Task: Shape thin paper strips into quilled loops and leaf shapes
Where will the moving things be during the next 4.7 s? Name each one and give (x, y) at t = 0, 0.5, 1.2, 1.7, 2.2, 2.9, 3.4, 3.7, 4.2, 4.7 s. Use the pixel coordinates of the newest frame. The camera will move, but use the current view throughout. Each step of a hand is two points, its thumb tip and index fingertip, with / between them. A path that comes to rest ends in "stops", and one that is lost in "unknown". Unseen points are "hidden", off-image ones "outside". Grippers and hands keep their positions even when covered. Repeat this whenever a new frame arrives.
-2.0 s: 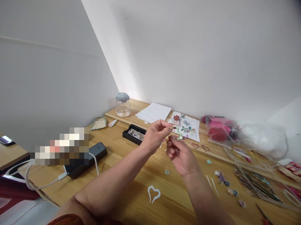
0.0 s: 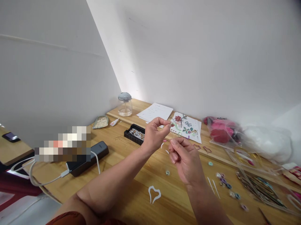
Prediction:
green and white curved paper strip: (176, 128) (182, 139) (183, 137) (176, 128) (185, 145) (183, 135) (180, 133) (178, 133) (176, 147) (167, 158)
left hand: (172, 125)/(170, 126) (178, 133)/(175, 134) (179, 131)/(175, 131) (172, 125)/(170, 126) (183, 140)/(179, 140) (177, 129)/(174, 131) (175, 127)/(172, 130) (174, 128)/(172, 131) (174, 143)/(170, 145) (164, 152)/(161, 154)
right hand: (172, 140)/(172, 145) (191, 136)/(191, 137) (179, 136)/(179, 138) (168, 140)/(169, 146) (192, 135)/(192, 137) (177, 136)/(177, 138) (171, 138)/(172, 142) (170, 138)/(173, 142) (169, 152)/(173, 157) (161, 162)/(164, 166)

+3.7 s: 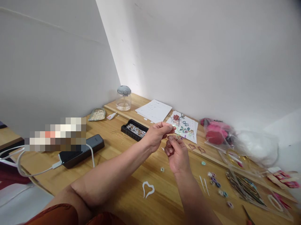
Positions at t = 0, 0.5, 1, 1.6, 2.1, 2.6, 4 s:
green and white curved paper strip: (178, 132) (173, 145) (164, 155) (159, 150) (165, 170) (167, 170) (160, 155)
left hand: (174, 127)/(171, 129) (172, 141)/(168, 143) (161, 150)/(158, 151) (158, 146)/(154, 147) (166, 166)/(161, 163) (168, 165)/(163, 165) (160, 154)/(158, 153)
right hand: (169, 137)/(171, 141) (166, 150)/(170, 155) (157, 160)/(159, 163) (155, 162)/(154, 163) (169, 158)/(169, 158) (167, 155)/(168, 155) (162, 163)/(161, 162)

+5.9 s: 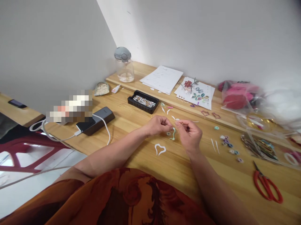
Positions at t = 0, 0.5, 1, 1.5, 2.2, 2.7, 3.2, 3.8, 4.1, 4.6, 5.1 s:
green and white curved paper strip: (174, 133) (174, 123) (169, 115) (171, 122) (175, 124) (169, 116) (174, 130) (172, 119) (169, 116) (174, 131) (172, 120)
left hand: (175, 130)/(171, 128) (173, 118)/(168, 119) (167, 112)/(163, 113) (171, 118)/(166, 119) (174, 121)/(170, 121) (167, 112)/(163, 113) (176, 127)/(170, 126) (170, 114)/(166, 116) (168, 112)/(163, 114) (175, 127)/(170, 126) (171, 117)/(167, 118)
right hand: (177, 123)/(177, 122) (173, 123)/(174, 124) (167, 126)/(168, 128) (177, 122)/(177, 123) (175, 122)/(176, 124) (168, 125)/(168, 127) (178, 122)/(178, 122) (171, 124)/(171, 125) (167, 125)/(168, 127) (179, 121)/(179, 121) (170, 124)/(173, 126)

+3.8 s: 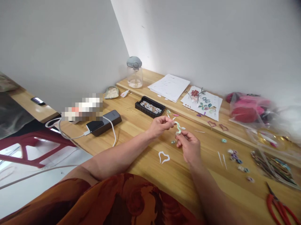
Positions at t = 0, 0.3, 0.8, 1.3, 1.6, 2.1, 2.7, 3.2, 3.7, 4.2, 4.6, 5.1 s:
green and white curved paper strip: (178, 128) (176, 124) (179, 140) (179, 129) (176, 125) (176, 129) (181, 134) (176, 123) (178, 137) (180, 132) (176, 123) (178, 133)
left hand: (177, 122)/(173, 124) (174, 120)/(170, 121) (181, 136)/(176, 134) (178, 125)/(173, 126) (174, 121)/(170, 122) (177, 126)/(172, 126) (181, 130)/(177, 130) (174, 119)/(170, 121) (180, 133)/(175, 132) (180, 127)/(176, 127) (174, 120)/(170, 121) (179, 130)/(175, 130)
right hand: (176, 132)/(177, 133) (173, 133)/(173, 135) (185, 130)/(185, 130) (176, 133)/(178, 134) (173, 133)/(175, 136) (181, 131)/(182, 133) (180, 131)/(181, 133) (173, 133)/(173, 135) (184, 130)/(184, 131) (179, 132)/(180, 133) (173, 134)/(174, 136) (183, 132)/(183, 133)

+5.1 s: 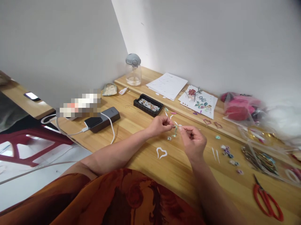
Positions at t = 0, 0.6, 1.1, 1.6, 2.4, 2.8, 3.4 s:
green and white curved paper strip: (176, 129) (178, 126) (174, 123) (168, 117) (165, 114) (165, 114) (168, 117)
left hand: (176, 127)/(173, 127) (177, 123)/(173, 123) (174, 119)/(169, 120) (166, 114)/(164, 114) (162, 111)/(161, 110) (162, 111)/(161, 111) (165, 114)/(164, 114)
right hand: (180, 129)/(180, 130) (175, 130)/(177, 132) (171, 133)/(172, 133) (167, 134)/(169, 132) (184, 141)/(184, 143) (194, 143)/(194, 145) (200, 144)/(201, 139)

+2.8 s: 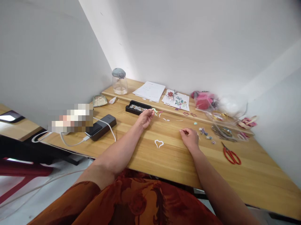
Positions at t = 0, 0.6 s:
right hand: (181, 130)/(181, 132) (184, 128)/(184, 125)

